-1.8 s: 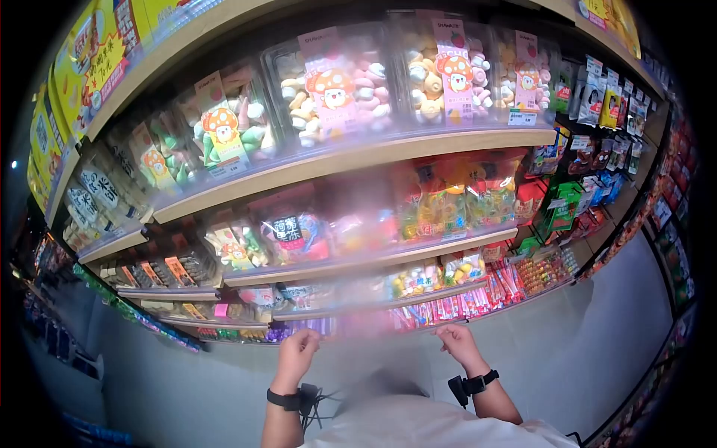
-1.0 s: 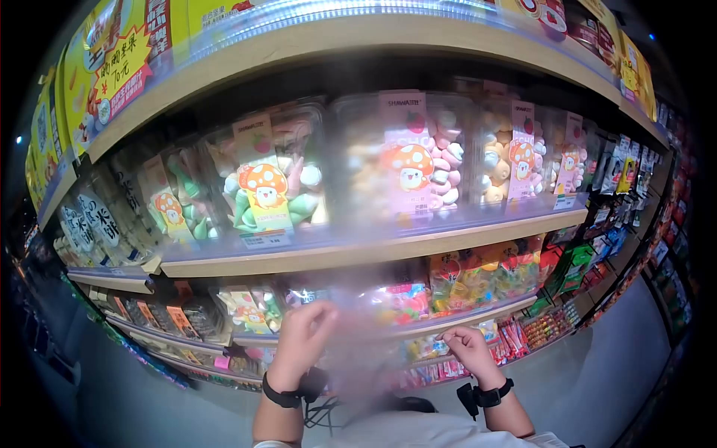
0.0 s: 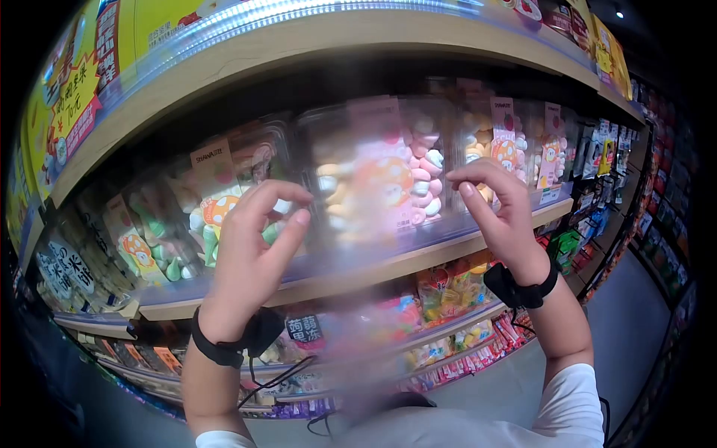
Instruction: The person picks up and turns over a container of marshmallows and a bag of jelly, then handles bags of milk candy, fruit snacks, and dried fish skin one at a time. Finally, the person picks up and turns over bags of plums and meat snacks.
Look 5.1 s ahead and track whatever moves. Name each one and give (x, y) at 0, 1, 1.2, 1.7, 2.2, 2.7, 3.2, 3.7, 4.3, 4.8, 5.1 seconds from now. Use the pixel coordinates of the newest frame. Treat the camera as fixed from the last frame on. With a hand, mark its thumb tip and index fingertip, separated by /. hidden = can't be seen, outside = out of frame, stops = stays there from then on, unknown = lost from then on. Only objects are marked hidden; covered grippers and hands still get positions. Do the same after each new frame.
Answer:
clear box of pink and yellow marshmallows: (379, 174) (386, 171) (394, 174) (383, 188) (410, 262) (403, 259) (402, 265) (410, 283) (372, 198) (393, 202) (373, 217)
left hand: (304, 214)/(302, 201) (342, 149)/(320, 123) (354, 164)/(348, 119) (351, 232)/(329, 194) (367, 284)/(370, 278) (362, 326)/(390, 323) (374, 343)/(394, 349) (338, 300)/(293, 264) (319, 234)/(296, 191) (295, 322)/(249, 254) (306, 282)/(279, 226)
right hand: (465, 190)/(456, 181) (451, 142)/(463, 103) (461, 156)/(468, 104) (454, 205)/(442, 166) (479, 227)/(477, 216) (495, 243)/(496, 249) (499, 266)/(509, 276) (501, 246)/(508, 218) (512, 203)/(477, 154) (527, 247)/(501, 177) (509, 236)/(489, 180)

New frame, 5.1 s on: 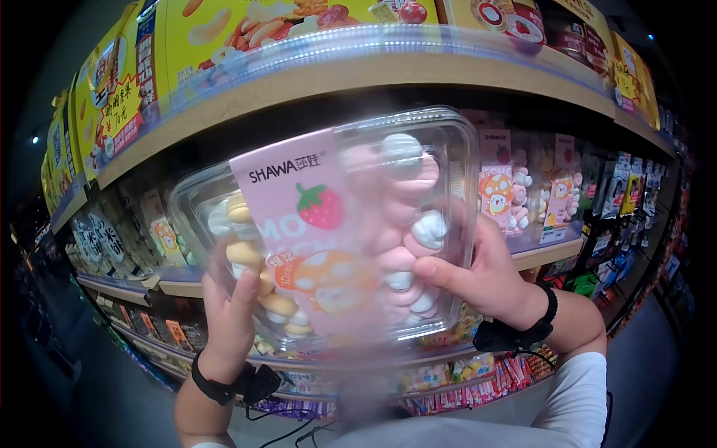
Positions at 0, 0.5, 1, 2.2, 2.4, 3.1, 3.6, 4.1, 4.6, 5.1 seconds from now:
clear box of pink and yellow marshmallows: (330, 237) (334, 241) (339, 240) (358, 176) (360, 179) (363, 204) (362, 205) (365, 213) stops
left hand: (247, 272)/(251, 235) (255, 266)/(261, 234) (259, 272)/(266, 229) (317, 214)/(299, 188) (318, 216)/(295, 187) (327, 241)/(279, 193) (339, 254)/(306, 209) (353, 265)/(325, 219) (345, 293)/(338, 262) (333, 365)/(336, 364)
right hand: (419, 271)/(410, 216) (419, 271)/(409, 216) (429, 249)/(413, 213) (411, 171)/(415, 168) (409, 176)/(417, 170) (415, 194)/(443, 146) (405, 258)/(412, 206) (404, 266)/(409, 220) (418, 304)/(416, 287) (410, 375)/(404, 372)

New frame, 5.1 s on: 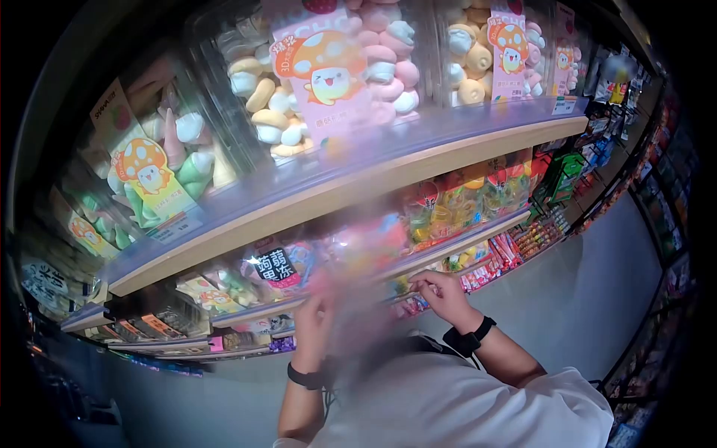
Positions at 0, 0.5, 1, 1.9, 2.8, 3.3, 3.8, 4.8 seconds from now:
pink bag of fruit jelly: (364, 244) (364, 244) (360, 243) (375, 271) (383, 279) (388, 289) (362, 277) (403, 269)
left hand: (330, 299)/(332, 296) (321, 315)/(323, 312) (360, 267)/(345, 235) (359, 293)/(358, 264) (367, 317)/(367, 290) (318, 299)/(281, 258) (293, 274)/(305, 262) (356, 290)/(373, 283)
right hand: (423, 286)/(415, 284) (390, 309)/(385, 308) (375, 242)/(394, 220) (389, 289)/(393, 252) (417, 281)/(412, 248) (445, 321)/(441, 303) (446, 270)/(439, 266) (431, 237)/(449, 258)

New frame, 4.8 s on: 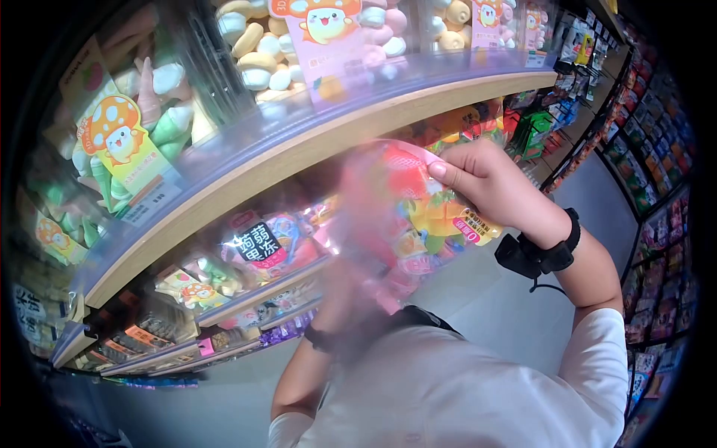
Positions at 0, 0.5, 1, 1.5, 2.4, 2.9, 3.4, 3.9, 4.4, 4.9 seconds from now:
pink bag of fruit jelly: (401, 218) (367, 272) (363, 257) (367, 223) (358, 215) (359, 193) stops
left hand: (352, 252)/(367, 243) (302, 257)/(292, 228) (325, 200)/(308, 156) (360, 239)/(358, 228) (335, 217)/(311, 199) (359, 237)/(360, 235) (371, 280)/(369, 284) (512, 246)/(507, 245) (551, 219)/(546, 217) (578, 158)/(576, 151)
right hand: (435, 172)/(453, 195) (441, 247)/(427, 249) (405, 252)/(380, 249) (413, 240)/(401, 232) (368, 221)/(372, 199) (434, 243)/(425, 226) (506, 260)/(500, 255) (581, 260)/(577, 257) (593, 266)/(591, 264) (599, 224)/(596, 223)

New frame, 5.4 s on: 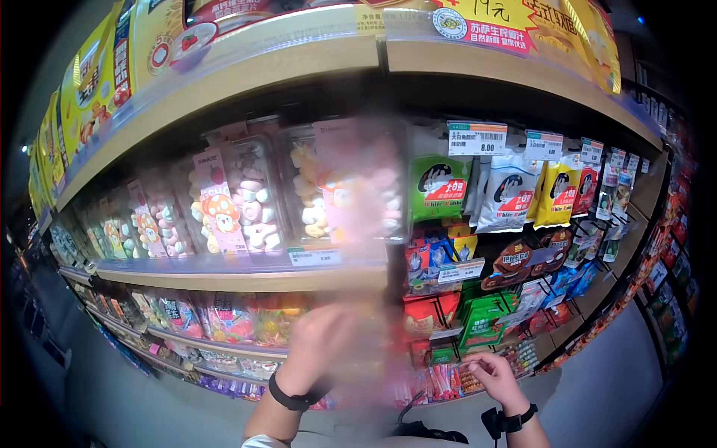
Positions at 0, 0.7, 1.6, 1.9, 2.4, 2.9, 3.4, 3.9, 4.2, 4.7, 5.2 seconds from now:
clear box of pink and yellow marshmallows: (345, 188) (345, 188) (364, 175) (367, 177) (355, 189) (352, 190) (352, 188) (358, 189) (362, 188) (349, 183) (355, 191)
left hand: (348, 318)/(351, 312) (301, 259)/(299, 246) (301, 228)/(289, 201) (302, 225)/(286, 197) (302, 232)/(286, 208) (303, 235)/(286, 209) (303, 235)/(285, 209) (304, 238)/(289, 212) (303, 236)/(294, 213) (293, 230)/(280, 202) (296, 234)/(290, 209)
right hand: (471, 368)/(465, 363) (419, 219)/(426, 189) (423, 208)/(431, 201) (427, 213)/(435, 212) (422, 226)/(428, 225) (421, 231)/(426, 229) (421, 231)/(421, 223) (424, 227)/(424, 216) (423, 228)/(425, 216) (419, 218)/(423, 215) (415, 231)/(417, 227)

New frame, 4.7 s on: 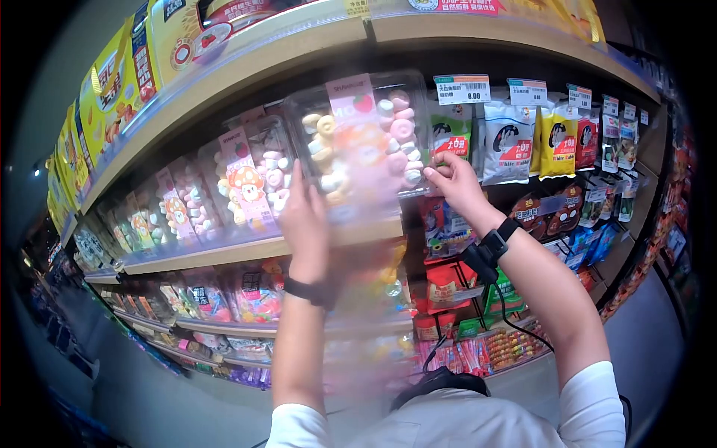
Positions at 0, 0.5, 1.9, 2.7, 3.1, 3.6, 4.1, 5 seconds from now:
green bag of milk candy: (450, 134) (450, 134) (450, 134) (450, 148) (443, 146) (462, 146) (460, 148) (460, 142)
left hand: (312, 188)/(298, 164) (315, 191)/(308, 169) (343, 217)/(333, 197) (350, 217)/(334, 197) (433, 197)/(427, 187) (447, 179)/(432, 171) (449, 192)/(439, 198) (452, 189)/(429, 158)
right hand: (425, 171)/(429, 168) (424, 184)/(426, 181) (416, 196)/(431, 157) (458, 162)/(453, 161) (450, 161)/(451, 152) (471, 159)/(463, 153) (481, 182)/(471, 173) (511, 183)/(499, 174)

